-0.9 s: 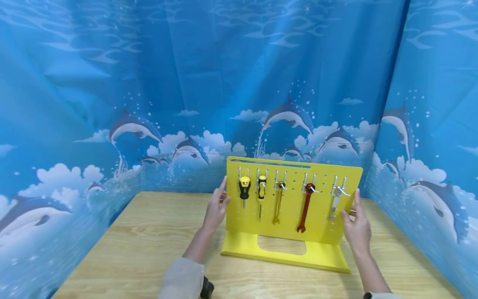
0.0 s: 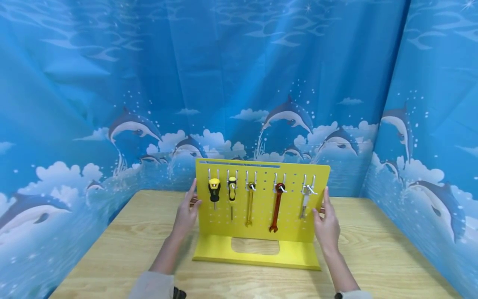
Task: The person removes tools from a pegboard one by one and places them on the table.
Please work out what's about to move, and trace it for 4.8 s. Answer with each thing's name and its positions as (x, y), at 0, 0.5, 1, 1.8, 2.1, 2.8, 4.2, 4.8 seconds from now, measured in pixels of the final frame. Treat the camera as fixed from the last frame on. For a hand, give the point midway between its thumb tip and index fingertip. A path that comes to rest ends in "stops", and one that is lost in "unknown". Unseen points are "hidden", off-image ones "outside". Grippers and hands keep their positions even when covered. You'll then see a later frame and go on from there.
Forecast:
yellow pegboard tool stand: (259, 212) (245, 212) (231, 213) (213, 213) (207, 214) (199, 215) stops
stubby black and yellow screwdriver: (214, 191) (214, 191) (214, 191) (214, 191) (214, 191) (214, 191) (214, 191) (144, 197)
left hand: (198, 190) (184, 192) (170, 193) (150, 194) (144, 194) (136, 195) (139, 191) (145, 190)
right hand: (321, 200) (306, 199) (293, 199) (276, 200) (270, 200) (262, 200) (165, 221) (151, 216)

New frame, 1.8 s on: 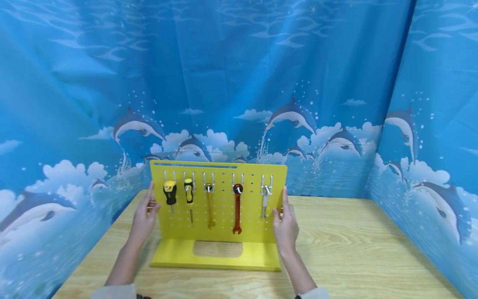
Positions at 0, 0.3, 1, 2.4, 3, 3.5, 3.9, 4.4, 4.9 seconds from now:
yellow pegboard tool stand: (217, 213) (211, 213) (203, 214) stops
stubby black and yellow screwdriver: (170, 194) (170, 194) (170, 194) (170, 194) (148, 196) (149, 196) (145, 198) (143, 201) (155, 203)
left hand: (154, 193) (148, 193) (140, 194) (144, 190) (149, 189) (150, 190) (148, 192) (146, 193) (157, 193)
right hand: (279, 200) (273, 200) (266, 200) (170, 220) (155, 215) (158, 215) (154, 219) (152, 222) (163, 224)

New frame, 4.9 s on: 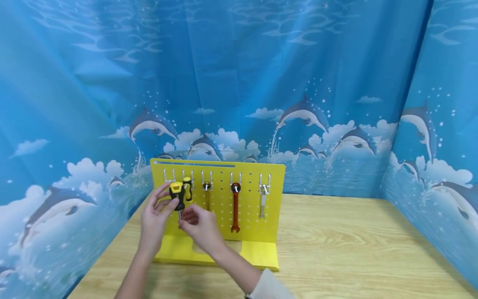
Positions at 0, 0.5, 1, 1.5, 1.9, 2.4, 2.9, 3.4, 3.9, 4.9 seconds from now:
stubby black and yellow screwdriver: (178, 198) (205, 206) (235, 216) (264, 225) (280, 230) (290, 233) (296, 238) (300, 241) stops
left hand: (172, 191) (201, 199) (232, 210) (263, 218) (278, 223) (289, 226) (294, 231) (298, 234) stops
right hand: (178, 220) (206, 230) (233, 240) (262, 248) (278, 253) (290, 256) (296, 260) (300, 261) stops

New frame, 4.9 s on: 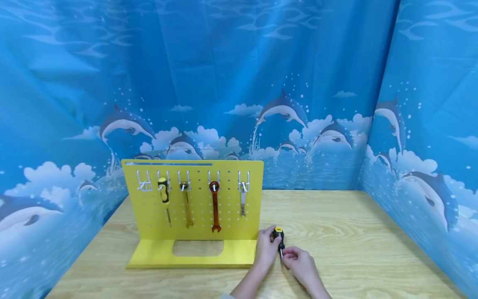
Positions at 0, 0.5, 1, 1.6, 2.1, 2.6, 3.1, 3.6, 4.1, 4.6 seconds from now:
left hand: (277, 232) (277, 232) (278, 233) (279, 236) (273, 234) (246, 224) (205, 212) (165, 200) (160, 193) (160, 191)
right hand: (282, 257) (283, 254) (286, 250) (287, 247) (281, 235) (260, 228) (226, 222) (188, 220) (167, 220) (167, 224)

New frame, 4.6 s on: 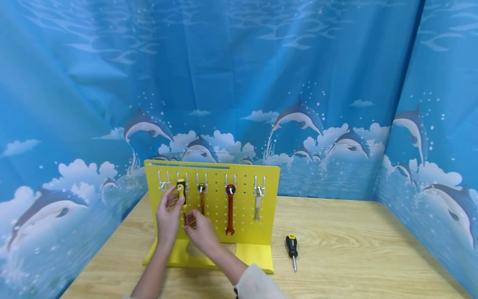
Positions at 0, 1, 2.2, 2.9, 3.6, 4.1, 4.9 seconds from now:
long yellow and black screwdriver: (182, 198) (186, 204) (257, 219) (278, 226) (295, 231) (301, 232) (301, 233)
left hand: (178, 191) (181, 195) (255, 211) (276, 215) (293, 219) (298, 221) (297, 223)
right hand: (184, 224) (189, 232) (255, 249) (275, 253) (292, 258) (301, 258) (303, 259)

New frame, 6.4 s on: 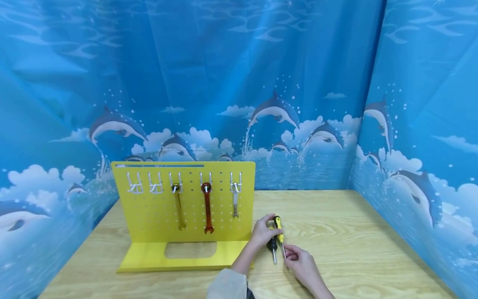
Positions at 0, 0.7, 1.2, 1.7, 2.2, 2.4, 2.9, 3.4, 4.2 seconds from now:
left hand: (279, 223) (280, 225) (279, 226) (278, 226) (278, 225) (280, 223) (287, 221) (276, 223) (195, 213)
right hand: (284, 255) (284, 256) (284, 257) (283, 256) (283, 253) (287, 248) (295, 239) (290, 222) (213, 218)

